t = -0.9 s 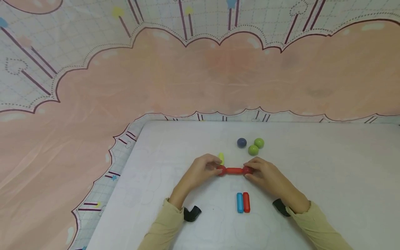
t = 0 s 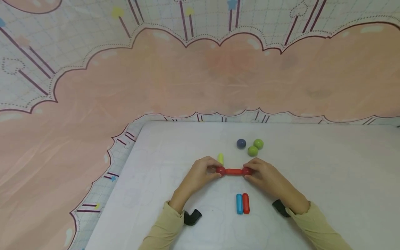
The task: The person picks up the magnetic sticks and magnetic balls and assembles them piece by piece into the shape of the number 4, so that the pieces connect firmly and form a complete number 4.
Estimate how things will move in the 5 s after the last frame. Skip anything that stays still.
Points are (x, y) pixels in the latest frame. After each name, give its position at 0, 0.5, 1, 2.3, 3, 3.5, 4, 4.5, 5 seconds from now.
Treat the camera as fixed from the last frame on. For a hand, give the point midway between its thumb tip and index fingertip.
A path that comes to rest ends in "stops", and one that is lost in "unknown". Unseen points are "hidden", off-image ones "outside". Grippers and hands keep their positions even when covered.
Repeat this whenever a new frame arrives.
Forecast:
red magnetic stick: (246, 203) (246, 203) (246, 203) (246, 203) (246, 202) (246, 202) (246, 203) (246, 199) (247, 189)
right hand: (240, 173) (241, 173) (241, 178) (239, 202) (239, 204) (239, 204) (240, 204) (239, 201) (240, 190)

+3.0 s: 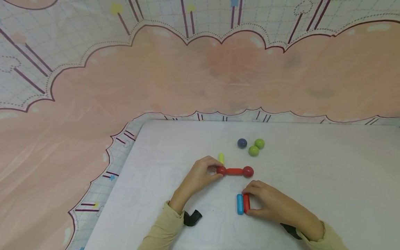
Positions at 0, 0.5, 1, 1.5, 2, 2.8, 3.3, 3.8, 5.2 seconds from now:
red magnetic stick: (246, 203) (247, 203) (246, 203) (246, 200) (247, 190) (249, 172) (248, 164) (249, 163) (246, 165)
right hand: (239, 205) (240, 204) (240, 205) (240, 202) (241, 191) (243, 174) (243, 165) stops

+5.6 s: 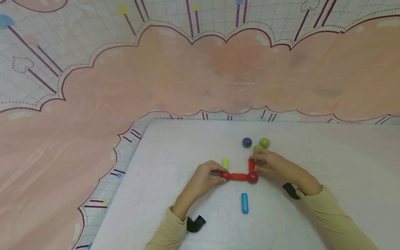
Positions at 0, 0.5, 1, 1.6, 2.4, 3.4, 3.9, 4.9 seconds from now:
left hand: (222, 176) (222, 176) (222, 176) (222, 176) (232, 184) (242, 202) (243, 204) (247, 197)
right hand: (247, 166) (248, 166) (248, 164) (251, 163) (247, 173) stops

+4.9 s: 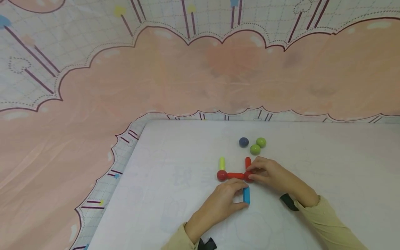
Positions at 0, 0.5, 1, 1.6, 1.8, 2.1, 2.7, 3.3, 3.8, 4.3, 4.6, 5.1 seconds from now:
left hand: (244, 196) (245, 194) (246, 192) (247, 191) (248, 192) (248, 192) (249, 192) (239, 187) (224, 177) (219, 174) (220, 173) (221, 177)

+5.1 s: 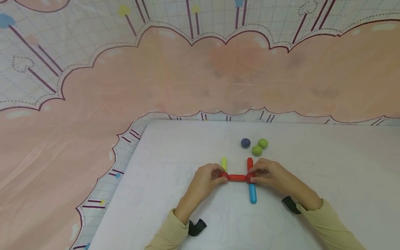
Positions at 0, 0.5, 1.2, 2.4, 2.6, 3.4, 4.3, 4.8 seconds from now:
green magnetic ball: (257, 150) (257, 150) (257, 150) (256, 150) (256, 151) (256, 152) (251, 150) (242, 149)
right hand: (245, 177) (245, 177) (250, 164) (251, 154) (251, 154) (251, 155) (245, 152) (236, 152)

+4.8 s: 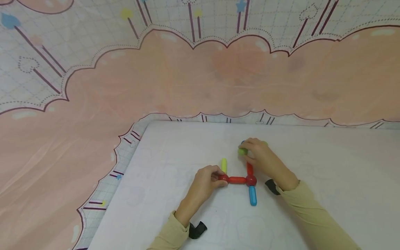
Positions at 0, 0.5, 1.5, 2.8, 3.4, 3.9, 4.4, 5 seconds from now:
green magnetic ball: (242, 151) (234, 151) (225, 153) (223, 153) stops
right hand: (236, 154) (228, 154) (219, 154) (217, 153) (216, 153) (217, 154) (218, 155) (221, 153)

